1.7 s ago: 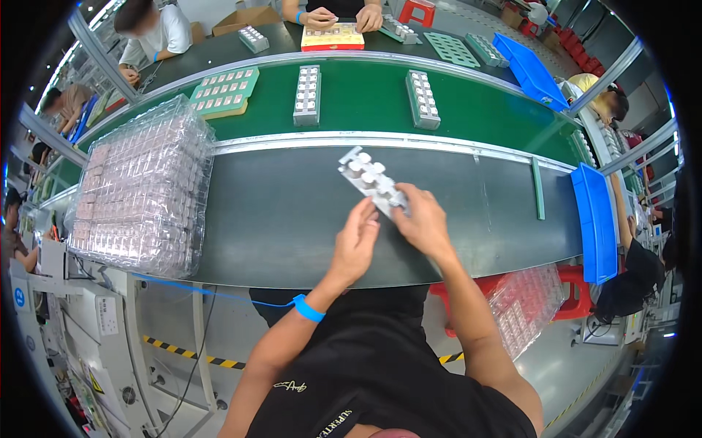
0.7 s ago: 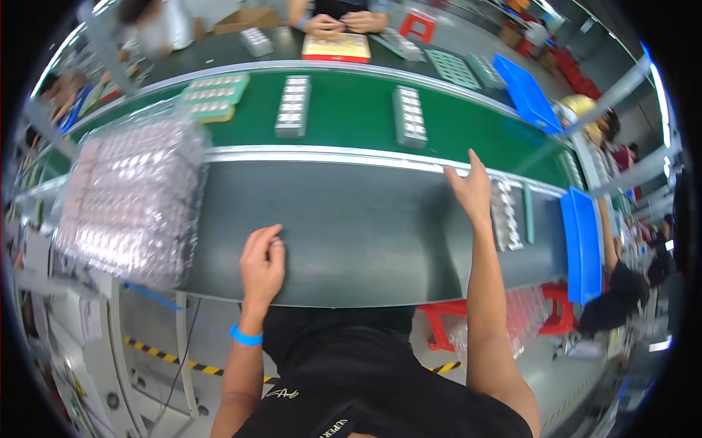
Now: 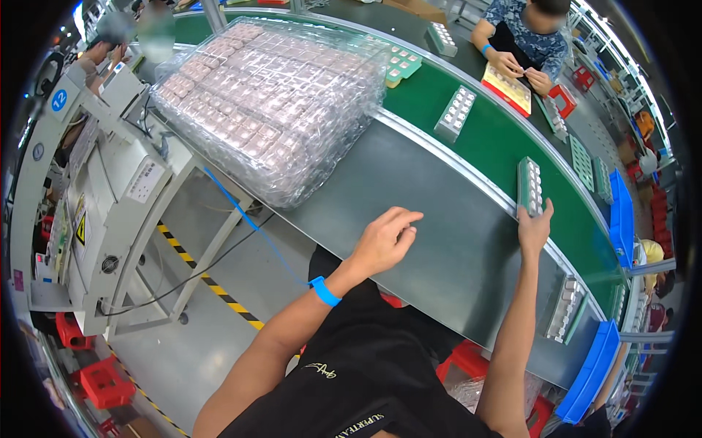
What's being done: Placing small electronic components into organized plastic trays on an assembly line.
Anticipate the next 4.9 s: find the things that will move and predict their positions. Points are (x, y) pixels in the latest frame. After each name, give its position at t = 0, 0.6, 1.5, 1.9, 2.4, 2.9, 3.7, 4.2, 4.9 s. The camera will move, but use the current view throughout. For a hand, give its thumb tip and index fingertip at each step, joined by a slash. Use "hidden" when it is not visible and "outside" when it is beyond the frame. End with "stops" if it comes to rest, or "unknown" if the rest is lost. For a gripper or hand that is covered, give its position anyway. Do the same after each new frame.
metal component fixture: (531, 186) (471, 241) (446, 223) (472, 242) stops
pair of green plastic strips: (524, 187) (465, 240) (472, 238) (494, 228) (566, 273) (577, 308) (580, 312) stops
small pink-white component: hidden hidden hidden hidden hidden hidden (588, 305) (467, 306) (464, 311)
left hand: (412, 228)/(418, 216) (429, 250)/(435, 231) (435, 216)/(433, 205) (435, 225)/(436, 202) (426, 230)/(436, 206) (378, 211)/(388, 191) (388, 211)/(396, 193) (444, 299)/(464, 287) (457, 322)/(474, 309)
right hand: (523, 207)/(550, 201) (442, 281)/(486, 255) (472, 235)/(472, 231) (479, 246)/(499, 219) (546, 295)/(561, 287) (571, 316)/(578, 316) (585, 305)/(588, 299) (468, 315)/(471, 299) (558, 303)/(563, 296)

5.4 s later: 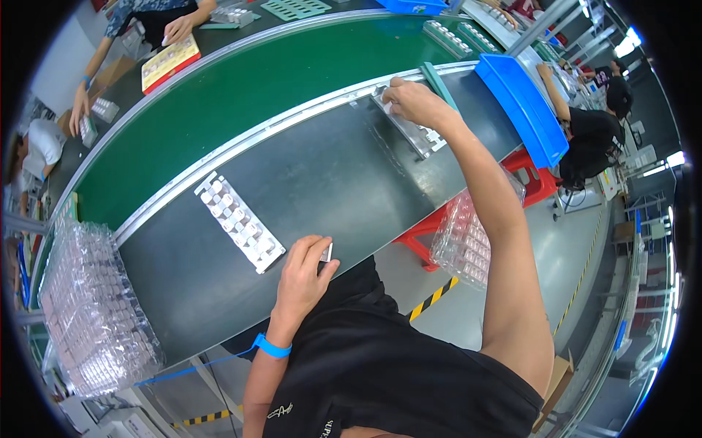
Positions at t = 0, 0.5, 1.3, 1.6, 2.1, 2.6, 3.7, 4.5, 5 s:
small pink-white component: (326, 252) (315, 246) (320, 245) (324, 245) (323, 241) (323, 241) (313, 238) hidden hidden
small pink-white component: (388, 101) (322, 244) (330, 241) (333, 241) (328, 239) (329, 240) (331, 245) (330, 239) (330, 237)
small pink-white component: (393, 93) (393, 93) (393, 93) (407, 87) (340, 224) (341, 234) (358, 220) (341, 244) (354, 237)
left hand: (335, 263)/(328, 241) (338, 255)/(322, 230) (333, 251)/(324, 230) (335, 250)/(325, 229) (335, 250)/(326, 227) (331, 252)/(323, 222) (320, 250)/(319, 233) (324, 252)/(322, 234) (332, 248)/(326, 222)
right hand: (394, 108)/(388, 102) (345, 237)/(328, 228) (404, 90)/(407, 81) (406, 83)/(410, 79) (350, 209)/(342, 205) (356, 239)/(334, 214) (364, 227)/(354, 207) (342, 248)/(341, 223) (361, 242)/(345, 212)

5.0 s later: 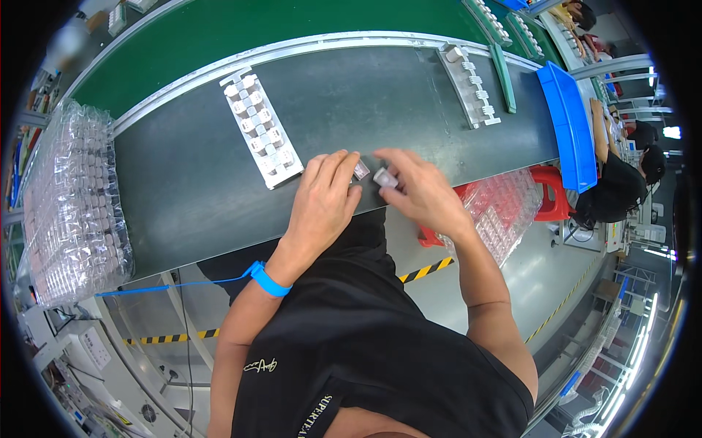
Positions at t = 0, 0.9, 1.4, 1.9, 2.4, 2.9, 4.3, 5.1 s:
metal component fixture: (469, 85) (469, 85) (469, 85) (469, 85) (469, 85) (469, 85) (486, 88) (502, 82)
metal component fixture: (261, 127) (261, 127) (261, 127) (261, 127) (261, 127) (261, 127) (267, 127) (297, 133)
small pink-white component: hidden hidden (169, 113) (160, 120) (164, 117) hidden (148, 121) (148, 121)
small pink-white component: (360, 170) (368, 168) (172, 103) (165, 115) (168, 114) (163, 113) (158, 116) (158, 116)
small pink-white component: (385, 178) hidden hidden hidden (185, 105) (178, 106) (166, 112) (166, 112)
small pink-white component: (453, 55) (452, 46) (451, 41) (193, 89) (180, 89) (182, 100) (174, 106) (174, 106)
left hand: (352, 185)/(355, 155) (361, 183)/(364, 160) (179, 112)/(169, 96) (166, 126)/(158, 106) (165, 124)/(156, 104) (168, 119)/(162, 101) (241, 135)/(244, 101) (283, 118)/(284, 100)
right hand: (385, 188)/(378, 151) (450, 62)/(449, 47) (442, 44)/(444, 37) (200, 82)/(209, 75) (181, 96)/(195, 88) (189, 111)/(190, 90) (486, 92)/(492, 82) (302, 96)/(310, 95)

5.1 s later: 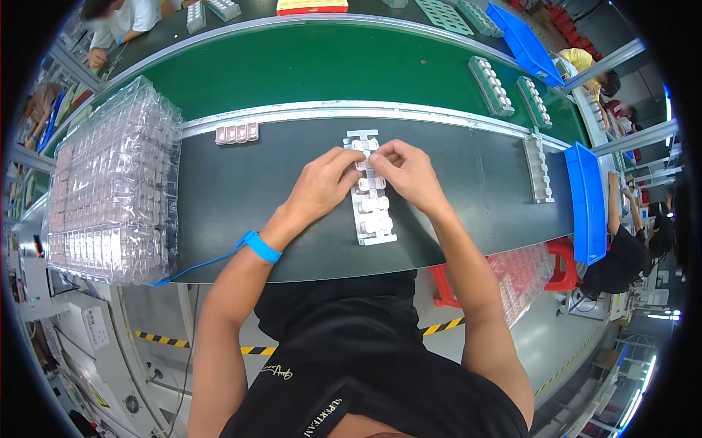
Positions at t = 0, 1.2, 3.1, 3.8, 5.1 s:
small pink-white component: (359, 147) (304, 167) (296, 166) (287, 160) (253, 134)
small pink-white component: (373, 145) (327, 158) (309, 162) (299, 157) (262, 130)
small pink-white component: hidden hidden (351, 149) (316, 152) (278, 126)
left hand: (356, 173)/(360, 157) (309, 159)/(312, 149) (315, 172)/(314, 146) (297, 166)/(297, 143) (266, 142)/(261, 110)
right hand: (377, 158)/(380, 157) (343, 150)/(341, 139) (359, 148)/(358, 138) (314, 148)/(323, 142) (289, 131)/(286, 114)

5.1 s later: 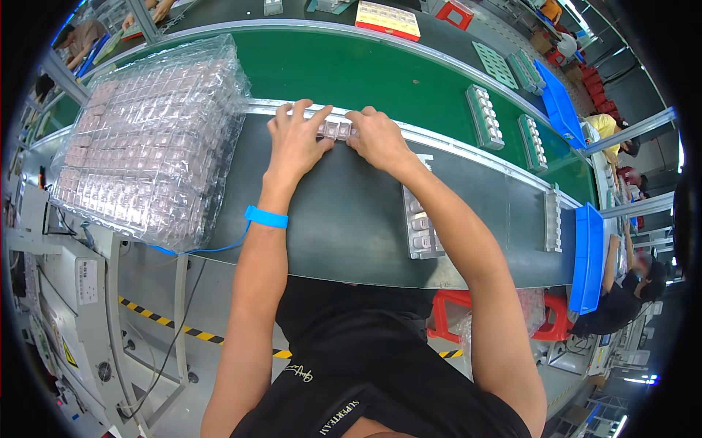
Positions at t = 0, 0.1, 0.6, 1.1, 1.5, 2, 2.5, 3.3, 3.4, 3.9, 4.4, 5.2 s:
small pink-white component: (331, 129) (330, 129) (333, 127) (320, 125) (310, 124) (327, 126) (346, 130) stops
small pink-white component: (343, 130) (344, 130) (344, 130) (332, 127) (321, 125) (357, 131) stops
small pink-white component: (354, 131) (355, 130) (349, 130) (344, 129) (333, 126) (368, 134) stops
small pink-white component: hidden hidden hidden hidden hidden (417, 202) (413, 200) (358, 178) (355, 180) (372, 197) (366, 195) (366, 195)
small pink-white component: hidden hidden hidden hidden hidden (432, 202) (429, 201) (392, 188) (375, 194) hidden hidden (375, 202)
small pink-white component: hidden hidden hidden hidden hidden (434, 220) (434, 220) (433, 220) (433, 220) (432, 220) (458, 208) (391, 196)
small pink-white component: hidden hidden hidden hidden hidden (421, 222) (421, 222) (421, 222) (421, 222) (421, 222) (388, 207) (336, 187)
left hand: (327, 142)/(332, 110) (319, 144)/(320, 113) (322, 136)/(321, 116) (320, 137)/(322, 114) (312, 135)/(317, 112) (354, 144)/(356, 126) (408, 203)/(412, 195) (361, 191)/(363, 173) (358, 194)/(361, 174) (369, 210)/(374, 185) (422, 236)/(424, 228) (330, 176)/(335, 170)
right hand: (351, 137)/(351, 121) (352, 141)/(352, 118) (342, 138)/(345, 121) (340, 138)/(341, 120) (337, 136)/(340, 121) (421, 150)/(421, 139) (430, 206)/(434, 197) (401, 185)/(397, 173) (378, 190)/(374, 179) (432, 222)/(437, 216) (456, 209)/(458, 202) (396, 190)/(393, 186)

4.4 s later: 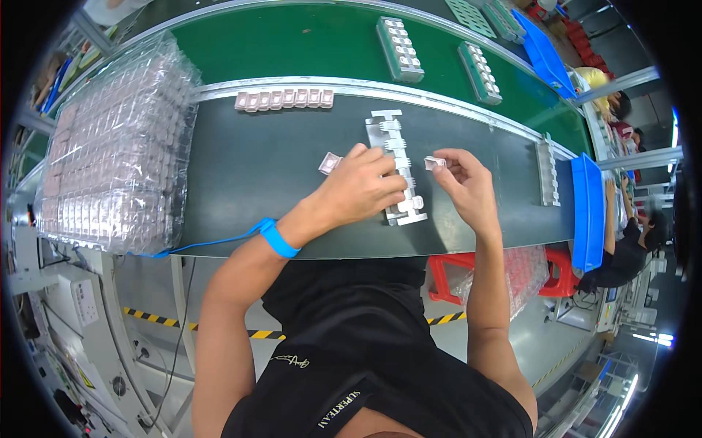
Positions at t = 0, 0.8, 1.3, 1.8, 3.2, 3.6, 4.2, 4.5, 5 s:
small pink-white component: (330, 164) (330, 164) (330, 164) hidden hidden hidden hidden (308, 185) (308, 180)
small pink-white component: hidden (343, 169) (343, 169) hidden hidden hidden hidden (320, 184) (322, 184)
small pink-white component: (435, 164) (359, 160) (355, 178) hidden hidden hidden (327, 181) (333, 182) (338, 183)
small pink-white component: (354, 174) (297, 160) (292, 159) hidden hidden hidden hidden hidden (296, 185)
left hand: (399, 200)/(399, 190) (290, 149)/(295, 143) (292, 169)/(301, 145) (330, 172)/(345, 159) (338, 165)/(331, 157) (330, 166)/(322, 159) (308, 188)/(310, 164) (318, 197)/(321, 167) (403, 215)/(398, 196)
right hand: (434, 166)/(435, 158) (365, 153)/(361, 149) (360, 170)/(360, 167) (369, 185)/(355, 160) (360, 167)/(349, 150) (343, 170)/(349, 159) (340, 179)/(337, 149) (425, 178)/(425, 160) (413, 207)/(414, 194)

